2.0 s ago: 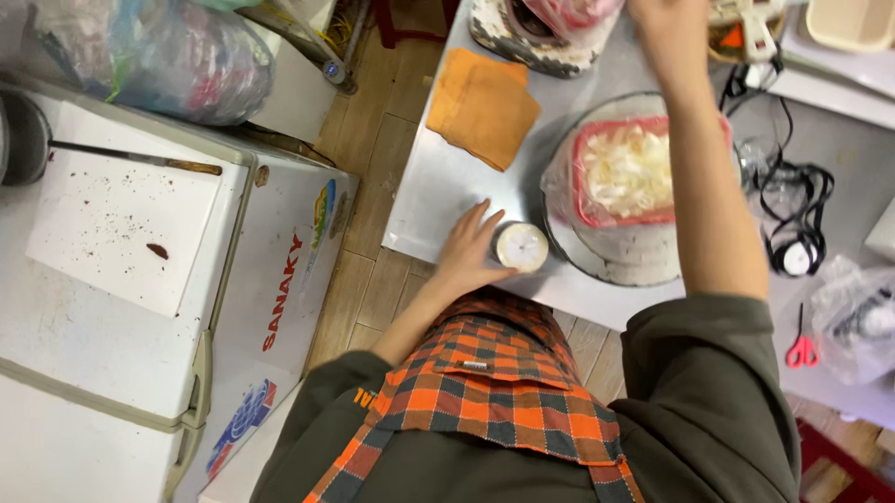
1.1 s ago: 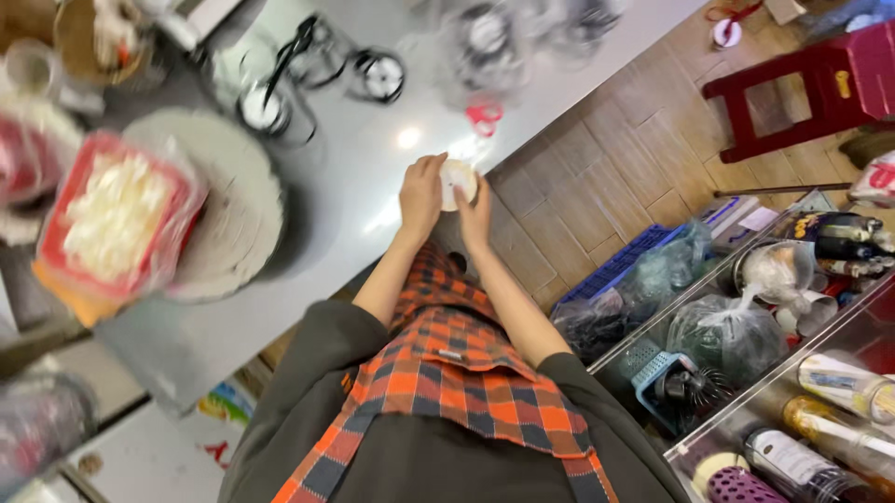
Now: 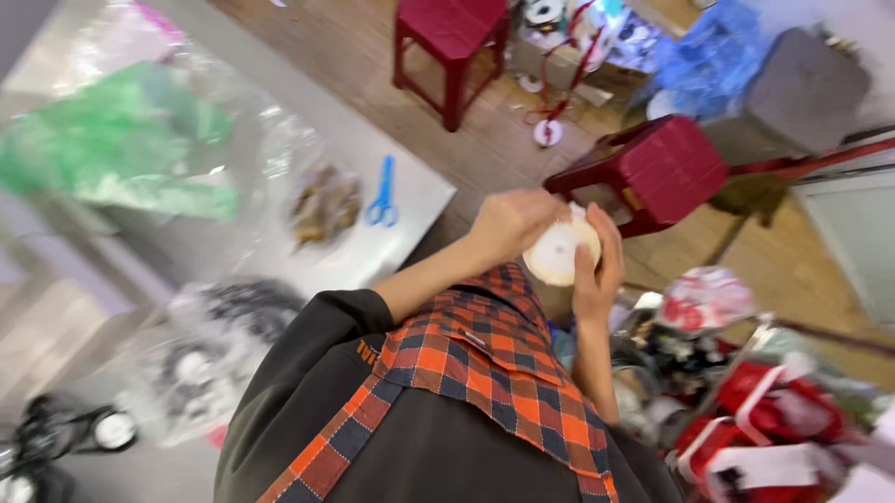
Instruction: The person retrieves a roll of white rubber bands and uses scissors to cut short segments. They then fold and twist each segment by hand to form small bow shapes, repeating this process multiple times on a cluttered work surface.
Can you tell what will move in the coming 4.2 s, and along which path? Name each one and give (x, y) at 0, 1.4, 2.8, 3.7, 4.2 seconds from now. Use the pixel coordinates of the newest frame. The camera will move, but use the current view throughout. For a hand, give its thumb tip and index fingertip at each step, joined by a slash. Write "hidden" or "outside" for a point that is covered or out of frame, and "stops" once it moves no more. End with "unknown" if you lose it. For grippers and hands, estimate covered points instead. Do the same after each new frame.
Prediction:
plastic-wrapped stack of cream ribbon rolls: (562, 249) (426, 158) (386, 161) (495, 247) (300, 247)
single cream ribbon roll: hidden (422, 173) (334, 114) (389, 189) (191, 249)
left hand: (559, 220)/(564, 213) (407, 213)/(430, 131) (340, 117)/(332, 88) (395, 199)/(376, 155) (198, 258)/(171, 226)
right hand: (581, 246)/(592, 216) (434, 192)/(461, 151) (435, 173)/(408, 140) (538, 261)/(520, 225) (362, 232)/(335, 193)

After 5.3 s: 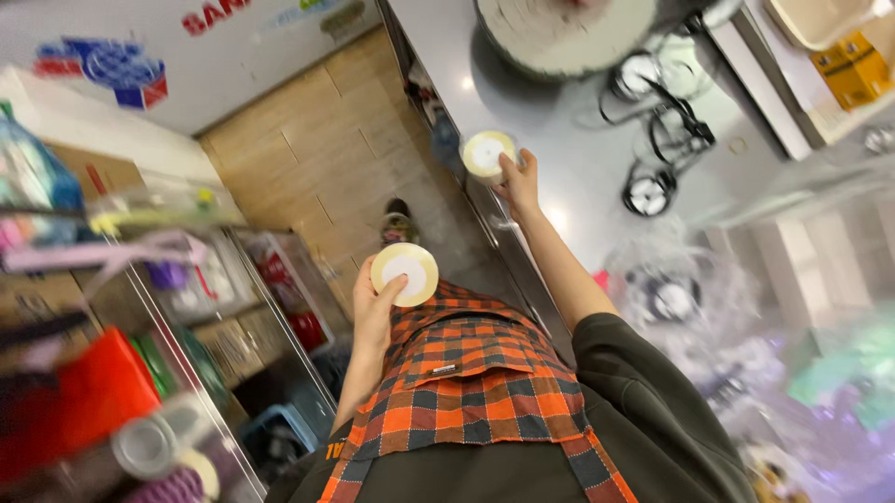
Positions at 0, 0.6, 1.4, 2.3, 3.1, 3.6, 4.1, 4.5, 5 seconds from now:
plastic-wrapped stack of cream ribbon rolls: (488, 155) (417, 126) stops
single cream ribbon roll: (404, 274) (458, 238) (814, 287) (857, 286) (878, 291) (871, 292) (873, 295) (841, 292) (873, 295)
left hand: (404, 277)/(394, 257) (457, 245)/(438, 215) (812, 257)/(822, 216) (810, 255)/(840, 239) (834, 306)/(863, 288) (826, 319)/(822, 304) (789, 351)/(786, 326) (818, 341)/(806, 323) (754, 235)/(740, 217)
right hand: (503, 153)/(520, 147) (503, 234)/(493, 211) (854, 291)/(852, 260) (887, 314)/outside (894, 319)/outside (828, 308)/outside (892, 326)/(866, 240) (860, 323)/(827, 232) (887, 334)/(857, 267)

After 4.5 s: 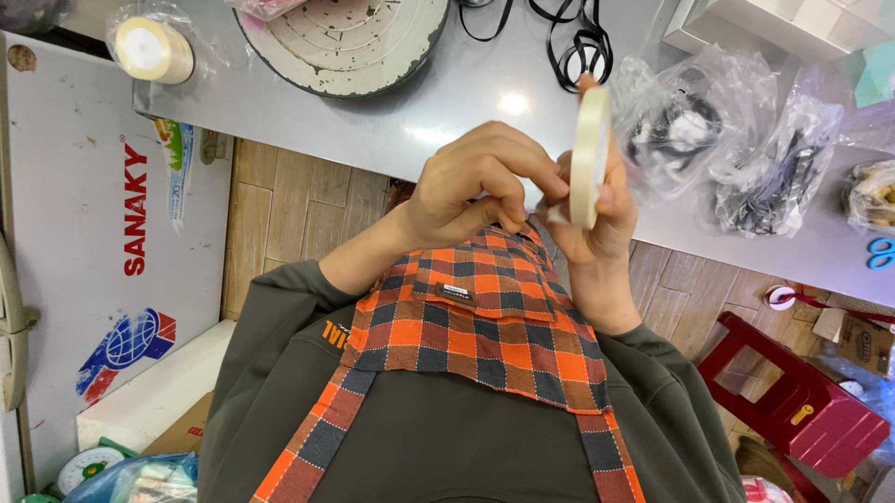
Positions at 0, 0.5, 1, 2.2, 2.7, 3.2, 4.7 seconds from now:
single cream ribbon roll: (590, 156) (621, 152) (608, 121) (565, 120) (548, 117) (477, 130) (488, 148)
length of cream satin ribbon: hidden hidden (587, 202) (572, 194) (563, 189) hidden (588, 103)
left hand: (534, 221)/(516, 206) (443, 118)/(424, 100) (441, 121)/(440, 114) (350, 108)/(355, 105) (359, 137)/(365, 113) (488, 136)/(481, 76) (583, 104)/(557, 108)
right hand: (596, 188)/(583, 92) (637, 190)/(611, 125) (636, 146)/(620, 120) (612, 138)/(602, 93) (600, 130)/(596, 90) (510, 155)/(547, 81) (605, 116)/(601, 96)

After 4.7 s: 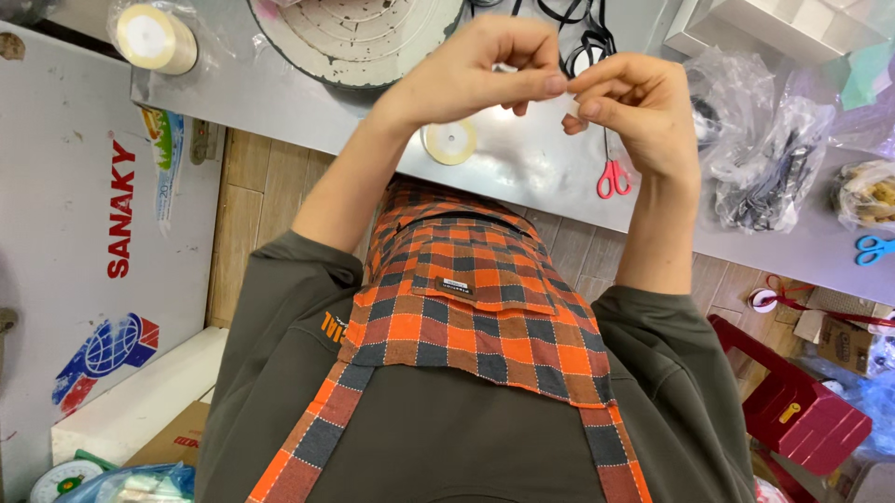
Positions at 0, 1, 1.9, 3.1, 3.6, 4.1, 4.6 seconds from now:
length of cream satin ribbon: (566, 89) (655, 159) (600, 77) (559, 105) (572, 88) (578, 110) (588, 121)
left hand: (560, 87)/(535, 93) (563, 149)/(545, 141) (570, 86)/(590, 66) (545, 107)/(569, 93) (556, 94)/(546, 47) (564, 93)/(533, 54) (591, 119)/(599, 85)
right hand: (583, 103)/(580, 84) (752, 186)/(709, 190) (597, 104)/(603, 94) (564, 108)/(552, 94) (575, 100)/(570, 92) (569, 116)/(594, 103) (594, 105)/(618, 110)

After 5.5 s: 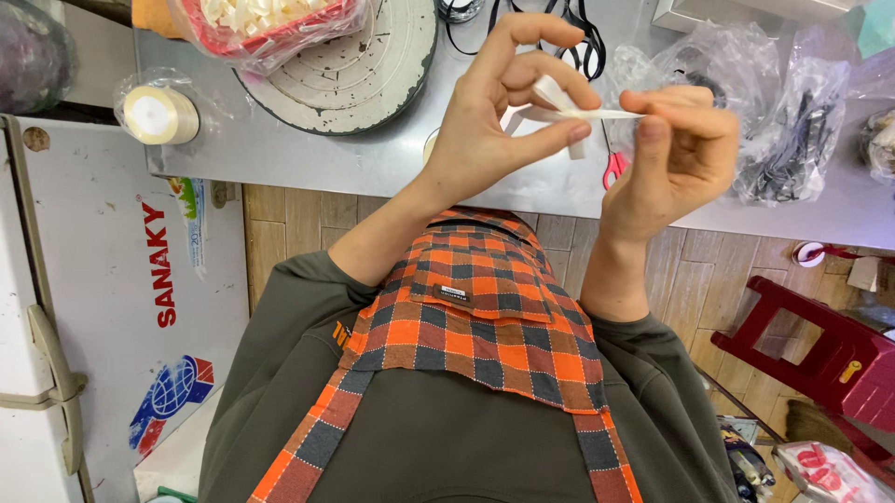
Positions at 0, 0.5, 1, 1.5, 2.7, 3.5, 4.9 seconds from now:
length of cream satin ribbon: (576, 113) (586, 112) (588, 124) (627, 130) (604, 141) (600, 126) (591, 150)
left hand: (579, 135)/(568, 46) (577, 129)/(552, 60) (568, 127)/(561, 107) (569, 138)/(581, 90) (567, 116)/(576, 115) (583, 148)/(561, 82) (565, 138)/(583, 122)
right hand: (655, 115)/(666, 111) (577, 125)/(595, 109) (578, 147)/(589, 108) (609, 131)/(625, 121) (596, 149)/(639, 124) (633, 125)/(643, 106) (602, 140)/(628, 162)

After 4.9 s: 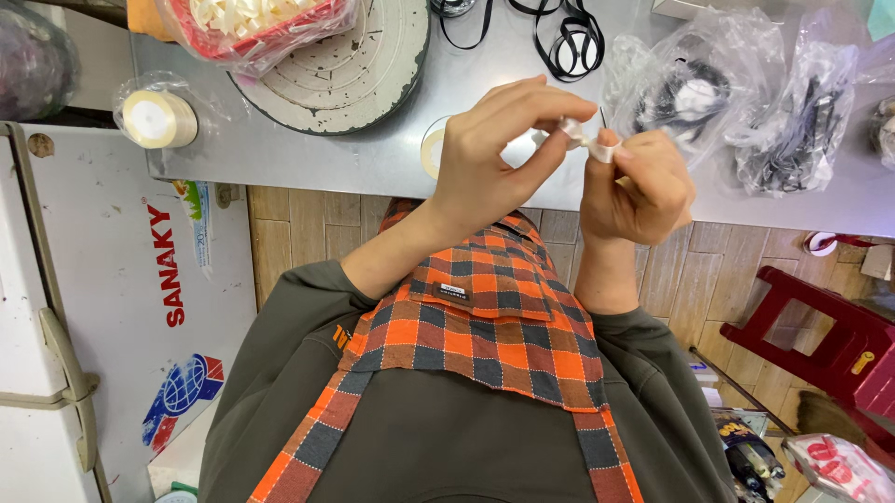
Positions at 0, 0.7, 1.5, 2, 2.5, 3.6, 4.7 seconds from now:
length of cream satin ribbon: (587, 142) (585, 138) (578, 133) (576, 133) (568, 129) (555, 118) (571, 104)
left hand: (561, 131)/(578, 113) (561, 122)/(571, 96) (554, 116)/(558, 93) (551, 119)/(560, 102) (548, 116)/(552, 106) (530, 106)/(522, 86) (555, 149)/(516, 107)
right hand: (599, 132)/(626, 154) (612, 128)/(643, 138) (598, 121)/(621, 155) (596, 125)/(631, 118) (585, 116)/(593, 94) (607, 143)/(632, 102) (602, 119)/(608, 103)

